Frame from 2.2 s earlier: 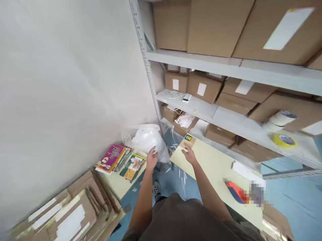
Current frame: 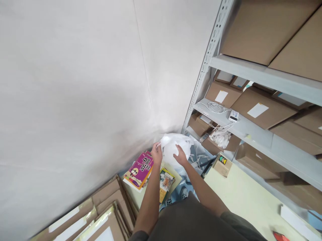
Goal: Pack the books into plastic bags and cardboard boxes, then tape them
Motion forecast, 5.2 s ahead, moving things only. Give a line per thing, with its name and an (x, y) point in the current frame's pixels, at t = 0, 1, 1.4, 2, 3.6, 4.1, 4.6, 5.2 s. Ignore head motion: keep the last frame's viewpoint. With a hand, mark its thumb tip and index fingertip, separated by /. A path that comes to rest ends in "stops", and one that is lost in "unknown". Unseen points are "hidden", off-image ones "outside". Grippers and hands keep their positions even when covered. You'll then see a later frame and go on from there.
translucent white packing bag: (169, 144) (176, 148) (218, 170) (274, 216) (241, 197) (247, 198) stops
tan book with colorful cover design: (222, 165) (222, 165) (222, 165) (222, 165) (222, 165) (222, 165) (217, 159) (234, 181)
right hand: (173, 155)/(174, 145) (194, 158)/(189, 154) (241, 184)/(236, 178) (305, 238)/(295, 234) (244, 210)/(250, 203) (229, 177)/(229, 172) (218, 169)/(218, 163) (236, 188)/(234, 190)

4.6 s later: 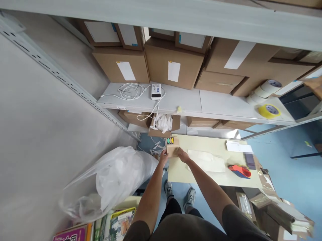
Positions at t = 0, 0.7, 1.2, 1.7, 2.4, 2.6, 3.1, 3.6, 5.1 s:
translucent white packing bag: (205, 161) (205, 161) (211, 162) (212, 162) (210, 162) (208, 160) (196, 158) (207, 156) (179, 146)
tan book with colorful cover design: (173, 147) (193, 158) (192, 155) (197, 157) (207, 160) (207, 160) (197, 157) (208, 156) (178, 147)
right hand: (178, 154)/(176, 148) (197, 163)/(197, 164) (195, 169)/(194, 161) (196, 163)/(195, 160) (212, 166)/(213, 164) (212, 169)/(210, 163) (199, 169)/(197, 161) unknown

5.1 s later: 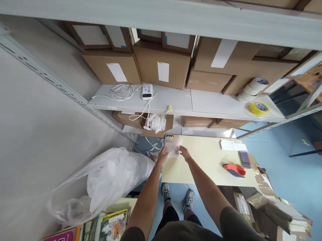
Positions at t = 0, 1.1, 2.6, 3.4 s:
small cardboard box with white labels: hidden outside hidden (178, 239)
right hand: (178, 146)/(178, 146) (148, 236)/(141, 219) outside (196, 188)/(189, 174)

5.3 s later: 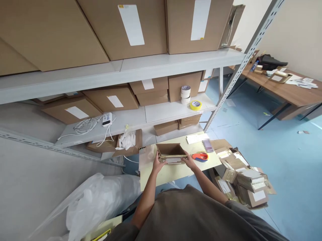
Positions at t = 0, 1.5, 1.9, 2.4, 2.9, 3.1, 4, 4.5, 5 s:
small cardboard box with white labels: (171, 153) (170, 158) (170, 158) (169, 158) (169, 159) (169, 163) (176, 156) stops
left hand: (166, 161)/(158, 150) (165, 159)/(163, 150) (164, 160)/(163, 154) (164, 159)/(163, 153) (164, 161)/(164, 155) (164, 164)/(164, 158) (168, 157)/(167, 152) stops
right hand: (181, 158)/(182, 150) (180, 157)/(184, 148) (180, 158)/(181, 151) (180, 158)/(181, 151) (181, 160)/(183, 153) (182, 165)/(184, 157) (191, 153)/(190, 145) (200, 160)/(199, 158) (199, 158)/(199, 155)

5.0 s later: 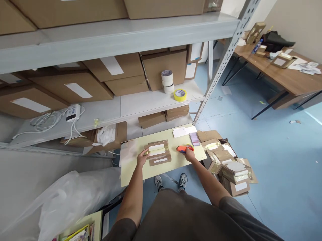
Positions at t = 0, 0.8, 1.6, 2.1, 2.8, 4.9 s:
small cardboard box with white labels: (158, 153) (153, 157) (155, 159) (155, 159) (155, 159) hidden
orange and blue tape dispenser: (184, 149) (164, 154) (165, 152) (165, 152) (162, 151) (155, 150)
left hand: (150, 153)/(148, 149) (150, 154)/(150, 149) (161, 144)/(160, 147) (156, 145)/(156, 147) (147, 144)/(144, 142) unknown
right hand: (183, 153)/(184, 150) (163, 159)/(163, 154) (166, 158)/(165, 153) (168, 159)/(165, 153) (164, 156)/(162, 152) (153, 151)/(158, 149)

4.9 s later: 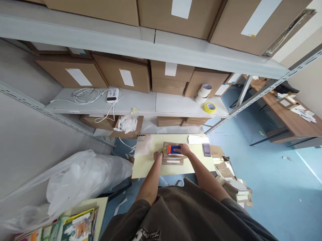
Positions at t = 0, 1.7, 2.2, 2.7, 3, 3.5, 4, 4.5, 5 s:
small cardboard box with white labels: hidden (173, 153) (173, 153) (173, 154) (173, 145) (173, 146) (174, 146) (174, 146) (175, 152)
orange and blue tape dispenser: (175, 150) (190, 152) (196, 158) stops
right hand: (173, 150)/(177, 150) (189, 152)/(191, 152) (194, 154)/(194, 155) (186, 147)/(185, 147) (184, 147)/(184, 145) (180, 147)/(181, 146) (185, 150)/(183, 149) (180, 147)/(178, 143) (180, 161)/(182, 148)

